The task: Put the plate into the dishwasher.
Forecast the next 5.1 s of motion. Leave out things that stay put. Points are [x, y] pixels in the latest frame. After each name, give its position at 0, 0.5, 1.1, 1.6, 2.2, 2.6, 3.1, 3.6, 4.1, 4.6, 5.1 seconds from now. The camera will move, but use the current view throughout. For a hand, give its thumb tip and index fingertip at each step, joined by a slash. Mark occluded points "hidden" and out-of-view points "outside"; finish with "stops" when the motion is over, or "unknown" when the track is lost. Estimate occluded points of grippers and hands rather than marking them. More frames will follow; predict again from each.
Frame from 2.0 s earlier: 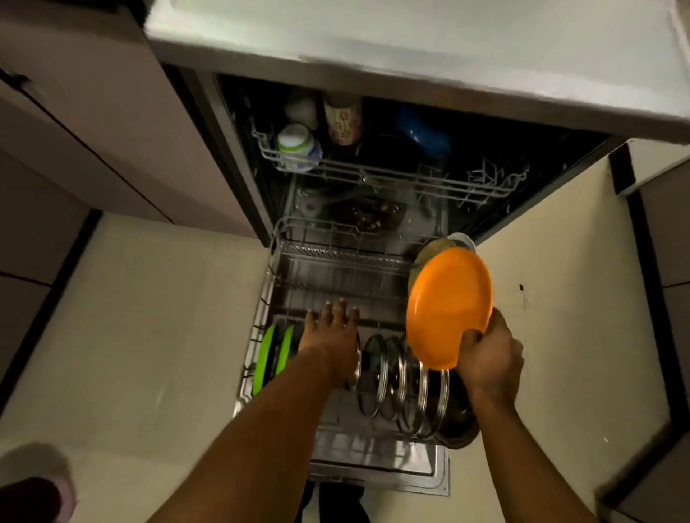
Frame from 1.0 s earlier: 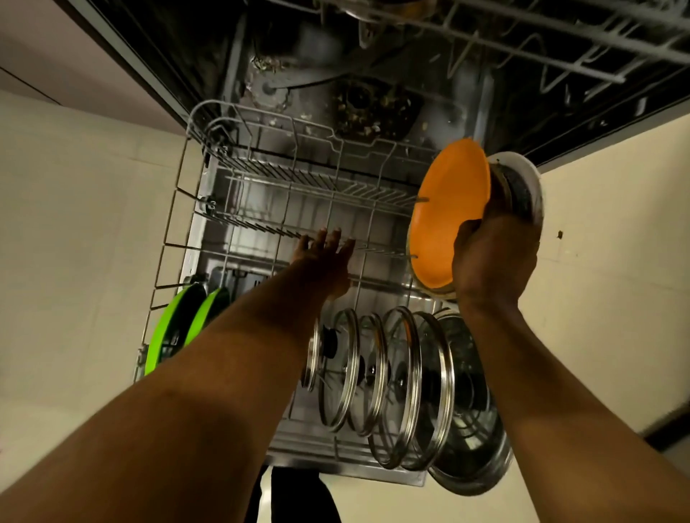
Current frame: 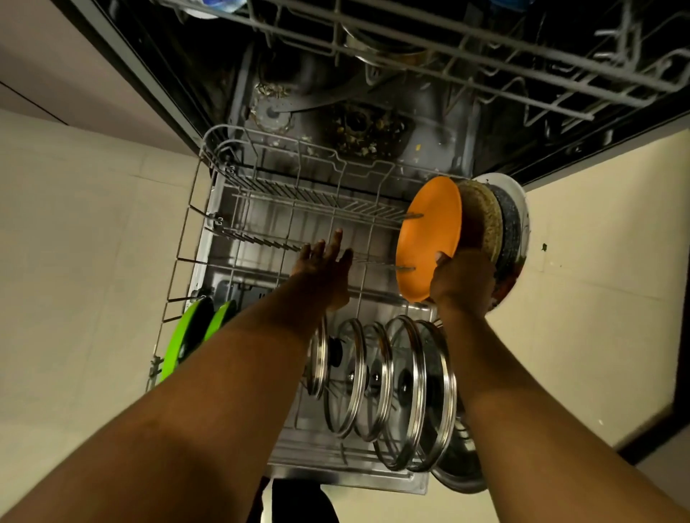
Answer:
left hand: [334, 287]/[348, 242] [287, 337]/[281, 267] unknown
right hand: [446, 252]/[461, 258] [370, 318]/[400, 266] unknown

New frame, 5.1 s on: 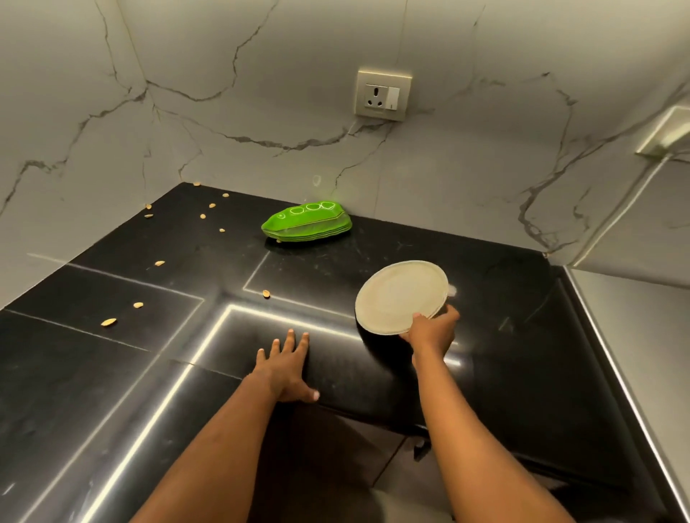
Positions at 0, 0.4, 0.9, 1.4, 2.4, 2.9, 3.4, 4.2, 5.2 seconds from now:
round white plate: [402, 297] [419, 335] [462, 447] outside outside outside outside outside outside
left hand: [315, 395]/[305, 328] [368, 422]/[341, 358] outside/[367, 508] outside outside outside outside outside outside
right hand: [417, 319]/[433, 306] [460, 381]/[457, 369] [522, 522]/[515, 501] outside outside outside outside outside outside

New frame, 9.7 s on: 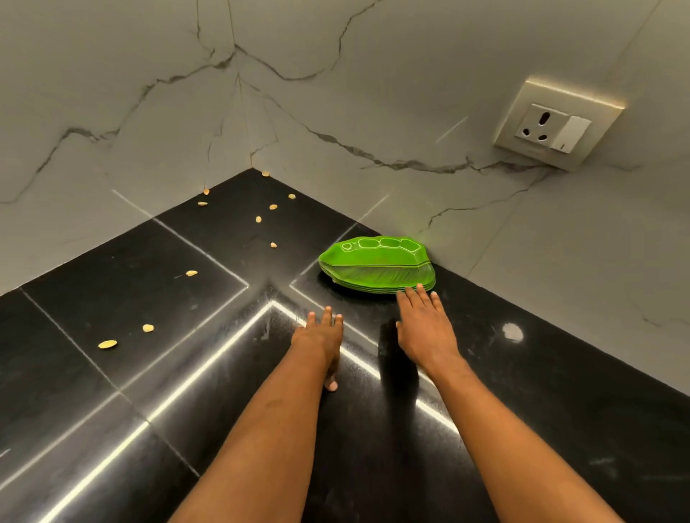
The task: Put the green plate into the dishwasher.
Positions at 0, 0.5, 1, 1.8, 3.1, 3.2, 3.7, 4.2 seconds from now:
green leaf-shaped plate: [377, 262] [376, 266] [403, 292] [421, 440] hidden hidden hidden outside
left hand: [330, 383]/[337, 308] [327, 371]/[338, 308] [324, 381]/[340, 308] [336, 518]/[314, 422] unknown
right hand: [401, 316]/[401, 282] [402, 292]/[393, 289] [416, 337]/[408, 333] outside unknown

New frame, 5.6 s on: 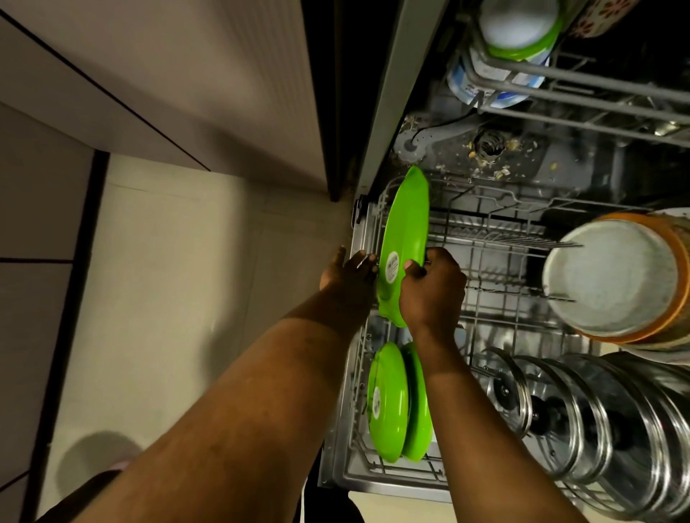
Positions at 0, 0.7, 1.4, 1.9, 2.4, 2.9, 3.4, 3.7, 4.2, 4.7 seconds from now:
green leaf-shaped plate: [403, 244] [395, 245] [392, 247] [390, 254] stops
left hand: [367, 303]/[377, 259] [365, 316]/[377, 268] [365, 310]/[375, 258] [341, 350]/[345, 284] outside/[148, 479] unknown
right hand: [420, 257]/[422, 257] [400, 254]/[402, 256] [390, 262]/[409, 259] [393, 328]/[425, 295] outside/[429, 507] unknown

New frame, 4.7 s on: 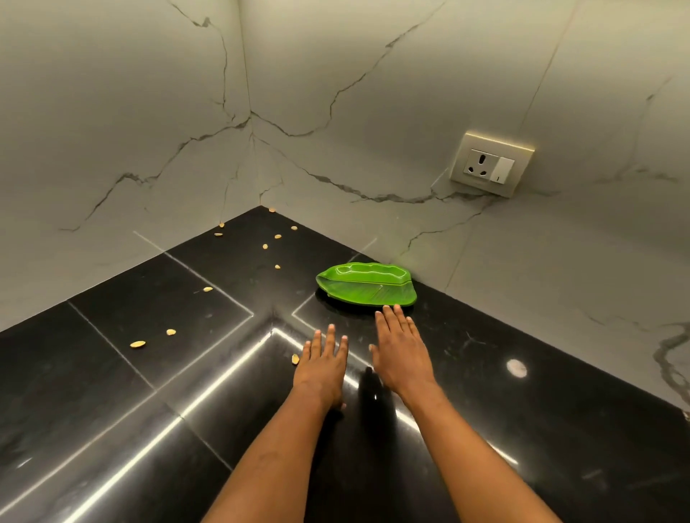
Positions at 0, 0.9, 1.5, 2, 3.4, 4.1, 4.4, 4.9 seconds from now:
green leaf-shaped plate: [367, 283] [368, 286] [383, 313] [396, 385] hidden hidden outside outside
left hand: [340, 404]/[341, 331] [333, 376]/[333, 339] [346, 389]/[329, 339] [328, 478]/[294, 406] unknown
right hand: [372, 338]/[381, 301] [388, 319]/[384, 313] [408, 350]/[400, 354] [420, 474]/[409, 473] unknown

